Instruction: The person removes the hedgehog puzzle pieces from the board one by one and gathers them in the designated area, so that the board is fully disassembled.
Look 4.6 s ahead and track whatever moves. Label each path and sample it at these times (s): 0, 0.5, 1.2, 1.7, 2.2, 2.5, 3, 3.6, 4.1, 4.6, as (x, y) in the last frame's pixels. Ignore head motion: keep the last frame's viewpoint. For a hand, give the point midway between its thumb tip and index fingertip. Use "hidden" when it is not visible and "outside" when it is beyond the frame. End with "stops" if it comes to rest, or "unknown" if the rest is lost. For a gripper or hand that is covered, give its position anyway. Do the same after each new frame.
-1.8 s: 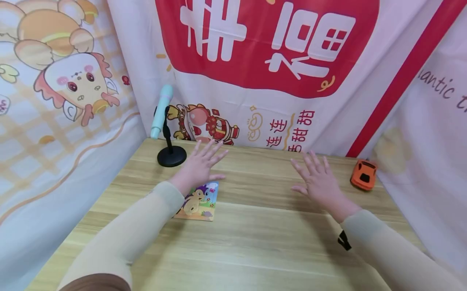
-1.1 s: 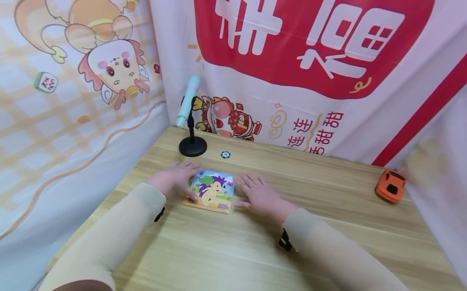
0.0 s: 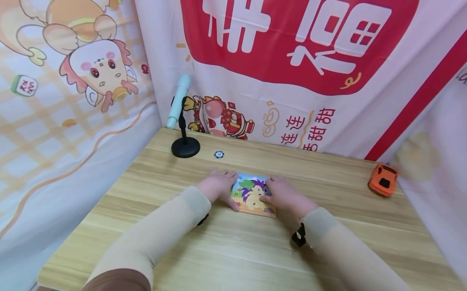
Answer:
blue sky and green tree puzzle piece: (244, 183) (244, 183) (244, 183) (250, 182) (250, 181) (250, 180) (265, 174) (303, 187) stops
right hand: (258, 191) (245, 184) (243, 183) (244, 183) (244, 182) (245, 180) (264, 170) (299, 182) (284, 174) (251, 182)

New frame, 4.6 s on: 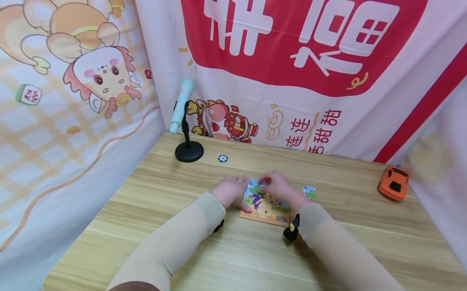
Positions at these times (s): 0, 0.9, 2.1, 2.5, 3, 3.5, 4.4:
green and purple puzzle piece: (264, 189) (263, 187) (265, 186) (265, 186) (271, 181) (316, 180) (341, 196)
right hand: (255, 186) (254, 188) (260, 186) (261, 185) (266, 179) (311, 174) (333, 188)

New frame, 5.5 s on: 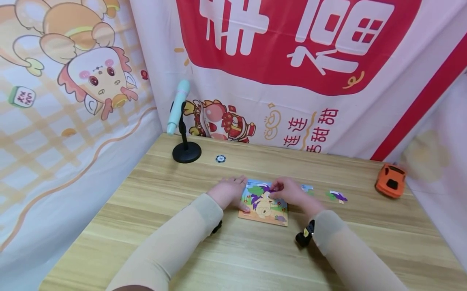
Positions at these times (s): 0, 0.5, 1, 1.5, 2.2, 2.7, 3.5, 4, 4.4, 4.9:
pale blue, purple and pink puzzle piece: (275, 189) (275, 189) (276, 187) (307, 173) (362, 195) (361, 202) stops
right hand: (266, 192) (267, 194) (268, 190) (299, 177) (352, 199) (352, 204) (270, 182) (250, 197) (250, 198) (252, 192)

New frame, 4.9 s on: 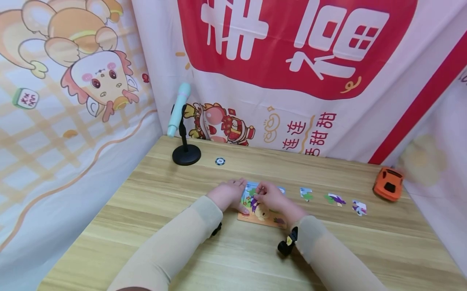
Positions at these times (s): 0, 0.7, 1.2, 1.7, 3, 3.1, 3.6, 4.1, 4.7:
purple hedgehog spikes puzzle piece: (252, 201) (254, 200) (293, 182) (313, 208) (311, 213) stops
right hand: (251, 195) (256, 191) (293, 178) (312, 203) (289, 186) (279, 187) (255, 205) stops

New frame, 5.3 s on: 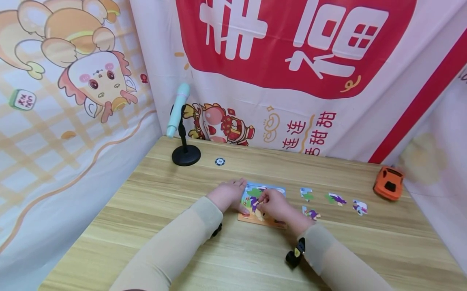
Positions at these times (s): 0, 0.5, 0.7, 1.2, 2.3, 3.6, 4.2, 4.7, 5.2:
tan hedgehog face puzzle piece: (260, 203) (261, 200) (271, 188) (335, 177) (336, 219) hidden (340, 216) stops
right hand: (255, 204) (257, 199) (267, 189) (327, 180) (328, 220) (268, 198) (265, 203) stops

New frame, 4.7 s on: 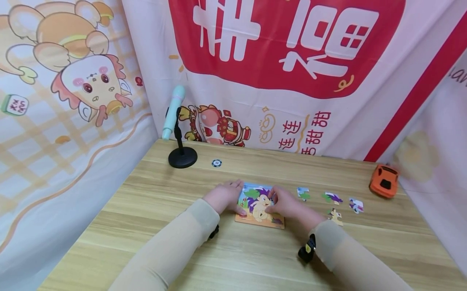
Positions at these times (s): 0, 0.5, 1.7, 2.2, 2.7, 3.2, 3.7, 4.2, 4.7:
tan and light blue puzzle piece: (271, 205) (271, 205) (271, 205) (271, 205) (274, 204) (273, 204) (273, 203) (279, 195) (342, 193)
right hand: (263, 203) (262, 203) (262, 203) (263, 204) (269, 206) (270, 204) (269, 201) (282, 194) (344, 189)

